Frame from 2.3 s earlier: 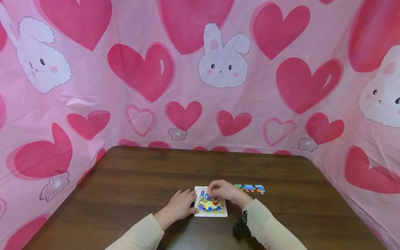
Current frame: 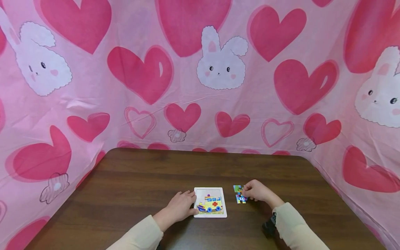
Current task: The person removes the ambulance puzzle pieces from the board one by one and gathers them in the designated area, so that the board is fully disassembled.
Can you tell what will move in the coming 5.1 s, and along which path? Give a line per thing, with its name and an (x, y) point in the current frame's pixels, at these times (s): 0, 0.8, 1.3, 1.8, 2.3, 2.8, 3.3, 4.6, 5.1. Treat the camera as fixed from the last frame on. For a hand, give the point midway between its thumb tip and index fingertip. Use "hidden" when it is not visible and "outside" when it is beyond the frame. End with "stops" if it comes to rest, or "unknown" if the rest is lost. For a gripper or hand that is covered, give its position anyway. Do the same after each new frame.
right hand: (243, 198) (242, 197) (235, 191) (222, 191) (211, 196) (207, 199) (206, 200) (208, 198) (210, 196)

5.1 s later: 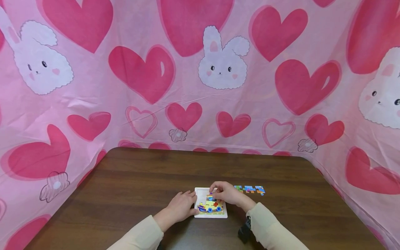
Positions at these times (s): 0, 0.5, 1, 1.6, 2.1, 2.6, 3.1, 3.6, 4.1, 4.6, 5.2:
puzzle piece with ambulance siren and window: (211, 199) (211, 198) (217, 195) (234, 190) (248, 193) (253, 199) stops
right hand: (211, 196) (212, 196) (219, 194) (237, 188) (250, 191) (255, 196) (255, 197) (256, 198) (255, 194) (245, 190) (231, 192)

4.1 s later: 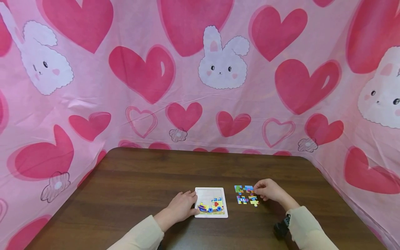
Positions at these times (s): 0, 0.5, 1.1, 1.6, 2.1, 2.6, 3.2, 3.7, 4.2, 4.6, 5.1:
right hand: (255, 194) (245, 189) (231, 191) (222, 198) (216, 203) (216, 205) (216, 204) (218, 204) stops

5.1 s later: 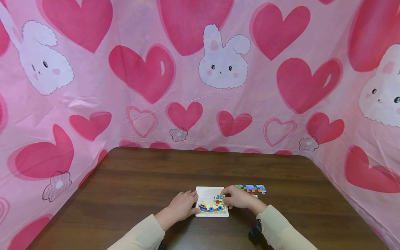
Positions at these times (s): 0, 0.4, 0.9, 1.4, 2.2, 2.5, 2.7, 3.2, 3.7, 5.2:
puzzle piece with red cross: (219, 199) (226, 191) (241, 189) (258, 190) (266, 198) stops
right hand: (221, 203) (229, 193) (245, 190) (261, 191) (270, 198) (270, 199) (270, 199) (270, 197) (267, 192) (210, 203)

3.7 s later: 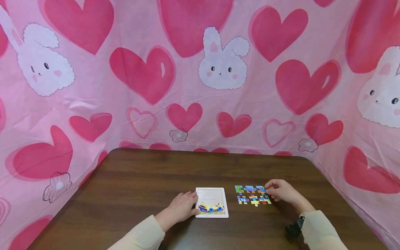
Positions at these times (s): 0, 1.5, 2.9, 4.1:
right hand: (266, 192) (210, 204) (203, 209) (206, 202)

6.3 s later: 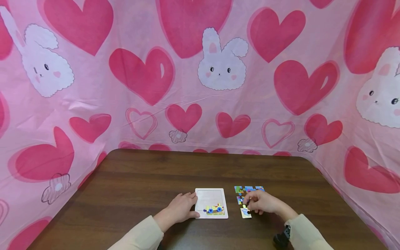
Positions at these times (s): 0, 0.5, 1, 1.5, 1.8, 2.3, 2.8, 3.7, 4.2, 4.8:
right hand: (247, 210) (248, 210) (247, 208) (238, 198) (230, 197) (219, 202) (213, 209) stops

